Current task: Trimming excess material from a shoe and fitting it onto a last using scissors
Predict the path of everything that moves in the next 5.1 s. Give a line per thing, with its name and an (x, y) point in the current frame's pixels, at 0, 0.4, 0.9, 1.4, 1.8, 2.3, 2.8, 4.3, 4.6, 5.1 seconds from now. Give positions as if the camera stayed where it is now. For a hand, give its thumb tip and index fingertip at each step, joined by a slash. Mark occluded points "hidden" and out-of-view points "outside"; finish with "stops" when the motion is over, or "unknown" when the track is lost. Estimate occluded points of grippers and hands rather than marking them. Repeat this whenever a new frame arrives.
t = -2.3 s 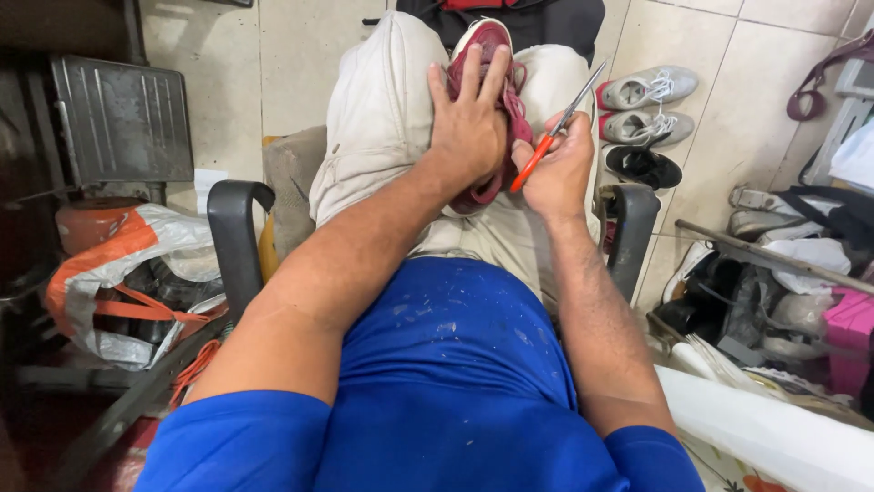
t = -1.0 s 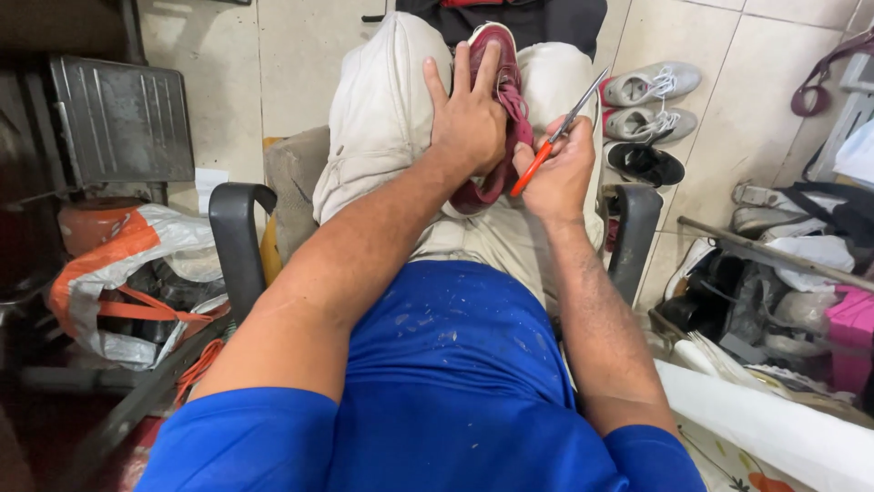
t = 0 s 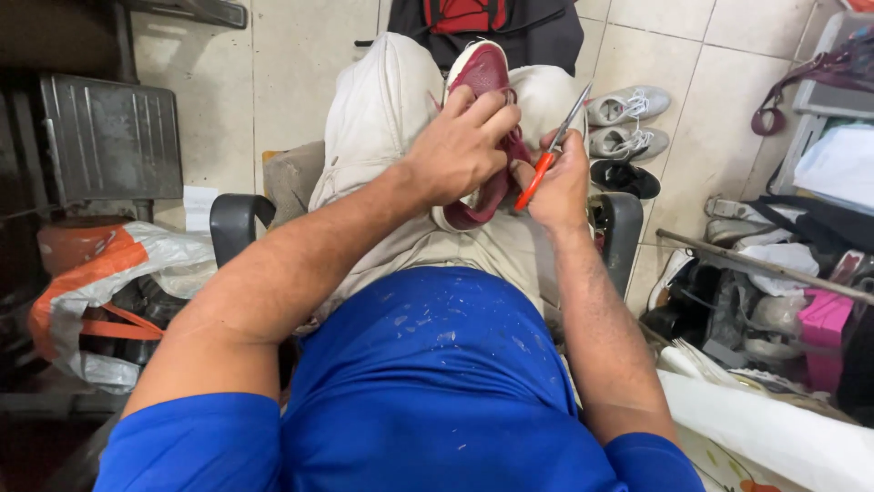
maroon sneaker with white sole: (485, 134) (485, 134) (484, 136) (492, 135) (485, 135) (484, 133) (483, 137) (464, 132) stops
orange-handled scissors: (552, 149) (553, 145) (550, 148) (547, 153) (549, 151) (549, 149) (542, 151) (498, 153) (504, 153) (511, 158)
left hand: (500, 157)/(489, 159) (483, 83)/(480, 76) (506, 147)/(485, 128) (501, 145)/(492, 149) (481, 127)/(482, 136) (496, 161)/(488, 157) (488, 148)/(475, 152) (474, 130)/(485, 105) (462, 158)/(478, 104) (470, 126)/(483, 114)
right hand: (516, 163)/(542, 146) (516, 158)/(545, 142) (516, 161)/(545, 144) (519, 163)/(542, 149) (516, 161)/(542, 147) (515, 161)/(543, 143) (512, 162)/(538, 146) (525, 154)/(520, 150) (508, 137)/(515, 129) (527, 151)/(531, 154)

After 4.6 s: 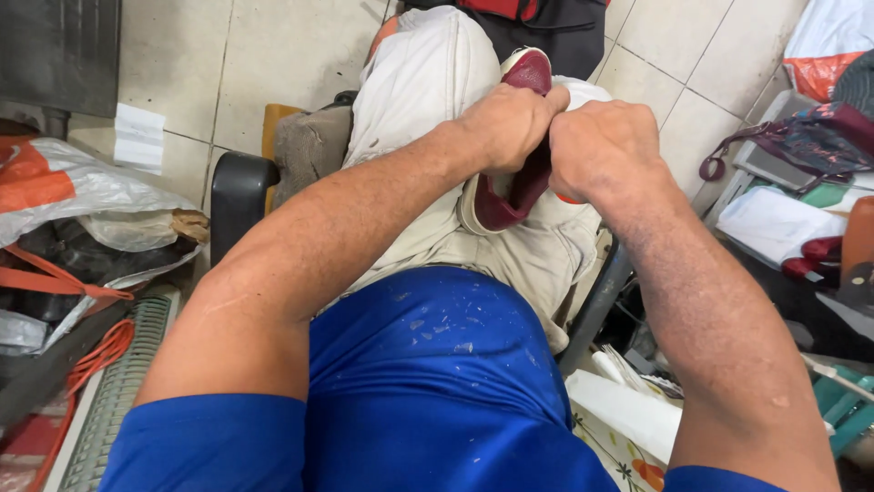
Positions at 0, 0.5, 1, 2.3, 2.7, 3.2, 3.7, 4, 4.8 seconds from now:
orange-handled scissors: (561, 180) (556, 181) (568, 190) (576, 195) (567, 184) (558, 172) (554, 166) (562, 168) (559, 175)
left hand: (506, 169)/(541, 121) (526, 141)/(541, 132) (529, 158)/(506, 152) (533, 156)/(517, 143) (524, 143)/(506, 151) (519, 148)/(506, 147) (515, 139)/(499, 149) (516, 135)/(506, 146) (514, 143)/(499, 144)
right hand: (573, 167)/(577, 159) (575, 179)/(577, 182) (578, 202)/(573, 202) (612, 221)/(595, 202) (578, 174)/(575, 185) (572, 160)/(572, 151) (564, 170)/(568, 165) (573, 176)/(557, 162) (566, 184)/(560, 158)

